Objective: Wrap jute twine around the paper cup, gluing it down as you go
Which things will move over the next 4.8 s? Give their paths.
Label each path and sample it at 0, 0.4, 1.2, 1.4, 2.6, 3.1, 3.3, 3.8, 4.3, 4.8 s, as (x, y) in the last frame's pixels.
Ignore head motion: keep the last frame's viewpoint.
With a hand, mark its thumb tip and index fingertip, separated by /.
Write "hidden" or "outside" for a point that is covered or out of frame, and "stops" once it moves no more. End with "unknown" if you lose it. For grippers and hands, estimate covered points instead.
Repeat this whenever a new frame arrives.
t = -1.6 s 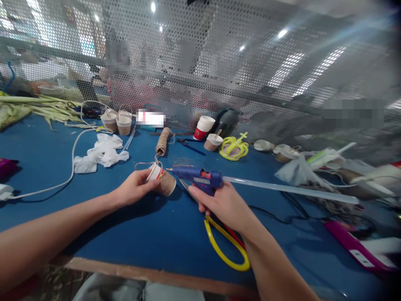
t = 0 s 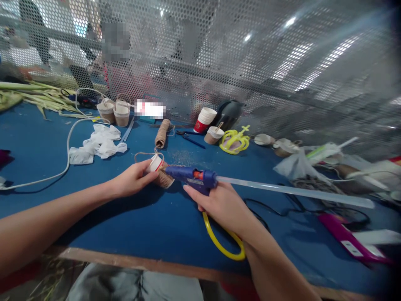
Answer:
blue hot glue gun: (194, 177) (195, 176) (197, 174) (193, 179) (200, 173) (198, 176) (193, 181) (200, 173) (200, 172) (191, 182)
left hand: (160, 173)/(163, 170) (159, 177)/(161, 170) (159, 180)/(159, 171) stops
right hand: (187, 187)/(194, 198) (188, 185)/(195, 199) (189, 184)/(193, 196) (187, 187)/(196, 201) (192, 181)/(194, 190) (190, 185)/(196, 197) (187, 190)/(193, 200) (191, 182)/(198, 194) (190, 181)/(201, 195) (186, 191)/(189, 200)

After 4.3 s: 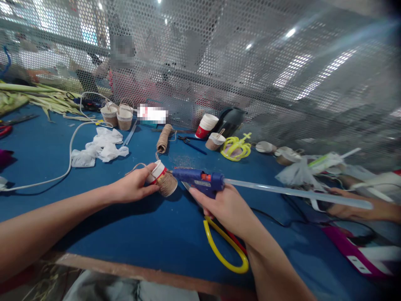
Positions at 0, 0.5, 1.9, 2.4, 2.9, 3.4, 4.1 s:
twine-wrapped paper cup: (163, 179) (161, 176) (162, 177) (164, 184) (166, 187) (168, 190) (170, 191)
blue hot glue gun: (201, 179) (192, 189) (200, 154) (198, 155) (196, 158) (192, 161) (192, 161)
jute twine strand: (140, 164) (140, 164) (140, 164) (156, 157) (170, 159) (179, 164) (177, 165)
left hand: (160, 188)/(164, 173) (160, 186)/(161, 176) (160, 184)/(161, 175) (161, 191)/(165, 177) (163, 194)/(168, 176) (166, 196)/(170, 184) (166, 200)/(172, 182)
right hand: (191, 188)/(202, 203) (187, 198)/(190, 207) (193, 158)/(197, 164) (156, 161)/(158, 159) (169, 159)/(172, 161) (180, 165)/(182, 169) (176, 169)/(179, 175)

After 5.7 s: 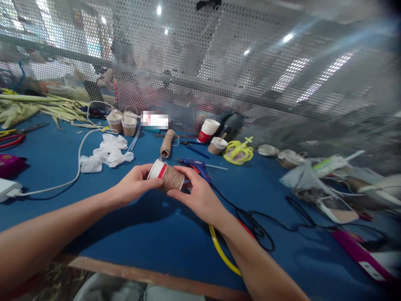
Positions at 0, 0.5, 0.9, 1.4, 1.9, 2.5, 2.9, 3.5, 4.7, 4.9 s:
twine-wrapped paper cup: (166, 176) (168, 175) (168, 178) (166, 180) (166, 180) (172, 196) (176, 209) (187, 223) (171, 188) (170, 190)
blue hot glue gun: (196, 166) (196, 166) (196, 166) (196, 166) (196, 166) (196, 166) (196, 166) (196, 166) (215, 171) (209, 173)
jute twine strand: (160, 159) (160, 159) (160, 159) (160, 159) (160, 159) (167, 171) (162, 171) (145, 188) (151, 176) (150, 176)
left hand: (167, 182)/(168, 175) (166, 182)/(170, 174) (165, 184)/(168, 177) (166, 181)/(167, 180) (166, 179)/(167, 178) (170, 206)/(174, 204) (171, 220)/(174, 216) (179, 236)/(188, 234) (170, 197)/(173, 190) (169, 197)/(172, 191)
right hand: (167, 191)/(173, 167) (170, 190)/(174, 167) (170, 191)/(173, 169) (168, 193)/(172, 171) (169, 191)/(172, 170) (172, 171)/(165, 181) (162, 167)/(160, 176) (132, 192)/(146, 196) (207, 191)/(204, 187) (203, 195)/(198, 186)

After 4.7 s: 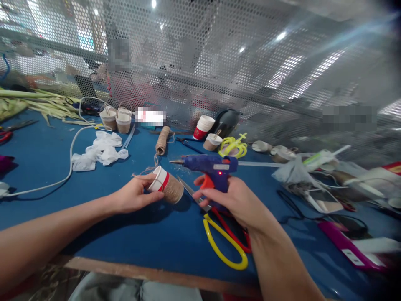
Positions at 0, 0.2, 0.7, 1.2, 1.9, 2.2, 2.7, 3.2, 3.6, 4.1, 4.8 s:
blue hot glue gun: (209, 166) (204, 168) (209, 182) (201, 192) (203, 194) (204, 194) (206, 193) (208, 193) (211, 191) (212, 187) (205, 196)
right hand: (201, 186)/(199, 183) (198, 190)/(192, 182) (195, 193)/(195, 193) (196, 198)/(191, 202) (197, 199)/(194, 203) (196, 201)/(195, 206) (200, 199)/(194, 202) (203, 198)/(194, 199) (209, 200)/(194, 198) (209, 200)/(195, 199) (199, 201)/(195, 204)

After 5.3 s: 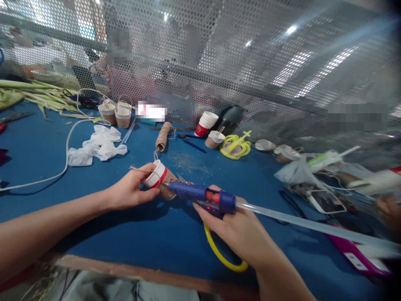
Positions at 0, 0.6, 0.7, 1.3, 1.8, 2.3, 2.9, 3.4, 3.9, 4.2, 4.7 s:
twine-wrapped paper cup: (162, 178) (165, 183) (165, 184) (166, 184) (162, 182) (165, 185) (163, 182) (165, 184) (165, 186) (165, 188) (166, 190)
blue hot glue gun: (206, 196) (214, 186) (214, 185) (214, 185) (209, 192) (212, 184) (209, 189) (213, 182) (207, 155) (195, 160) hidden
jute twine strand: (143, 170) (144, 172) (144, 172) (145, 173) (143, 171) (143, 172) (142, 170) (143, 173) (146, 171) (146, 169) (152, 156)
left hand: (160, 190)/(166, 188) (159, 194)/(164, 192) (160, 194)/(162, 195) (159, 195)/(163, 194) (160, 192)/(163, 191) (159, 195)/(163, 192) (161, 193)/(165, 188) (160, 195)/(163, 191) (161, 196)/(167, 188) stops
right hand: (200, 200)/(194, 204) (209, 196)/(197, 197) (208, 192)/(198, 194) (206, 193)/(203, 205) (206, 204)/(196, 204) (203, 197)/(207, 214) (201, 200)/(207, 215) (203, 193)/(214, 211) (199, 157)/(205, 167) (191, 157)/(196, 159) (154, 157)/(153, 161)

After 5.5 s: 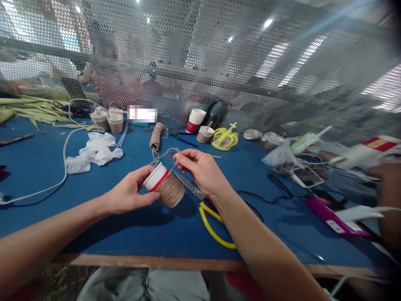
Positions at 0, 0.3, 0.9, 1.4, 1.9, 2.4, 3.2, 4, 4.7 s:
twine-wrapped paper cup: (165, 185) (165, 186) (166, 188) (158, 172) (157, 171) (157, 172) (156, 173) (155, 174) (159, 177)
jute twine strand: (174, 156) (171, 157) (166, 162) (154, 155) stops
left hand: (161, 194)/(158, 185) (161, 195)/(158, 186) (160, 199)/(158, 188) (158, 181)/(153, 174) (156, 178)/(157, 172) (154, 179)/(158, 170) (153, 178)/(157, 173) (152, 176)/(155, 175) (155, 182)/(158, 182)
right hand: (175, 156)/(175, 158) (170, 160)/(172, 163) (166, 167)/(167, 170) (164, 175)/(162, 164) (159, 181)/(161, 163) (158, 183)/(160, 164) (158, 186)/(159, 164) (157, 187)/(157, 166) (161, 178)/(160, 163)

